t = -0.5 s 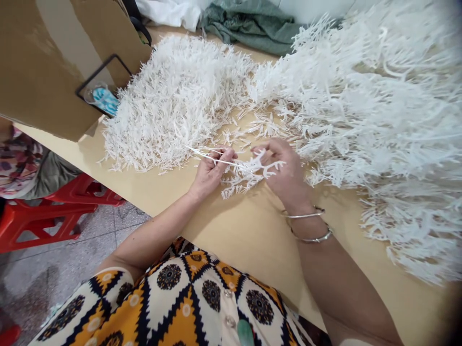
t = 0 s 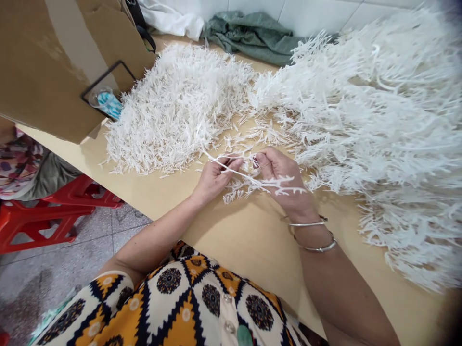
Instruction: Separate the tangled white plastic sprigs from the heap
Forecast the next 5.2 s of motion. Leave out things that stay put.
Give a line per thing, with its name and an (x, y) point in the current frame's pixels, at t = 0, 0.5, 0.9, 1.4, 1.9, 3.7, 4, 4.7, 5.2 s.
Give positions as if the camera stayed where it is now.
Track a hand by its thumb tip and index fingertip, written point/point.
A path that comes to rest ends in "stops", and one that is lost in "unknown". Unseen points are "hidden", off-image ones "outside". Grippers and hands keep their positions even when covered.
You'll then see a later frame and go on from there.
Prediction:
white branching plastic sprig: (245, 179) (246, 178) (246, 178) (244, 177) (243, 178) (241, 164) (240, 165) (218, 164) (226, 155)
left hand: (244, 160)/(244, 165) (248, 173)/(241, 179) (246, 164)/(240, 173) (245, 163)/(242, 169) (243, 162)/(244, 170) (238, 157)/(234, 167) (239, 155)/(234, 169) (207, 139)/(218, 144) (212, 144)/(222, 130)
right hand: (255, 155)/(256, 168) (275, 141)/(273, 157) (255, 154)/(251, 157) (270, 146)/(269, 142) (242, 162)/(250, 175) (258, 150)/(256, 138) (245, 158)/(247, 163) (242, 162)/(243, 151) (278, 145)/(282, 134)

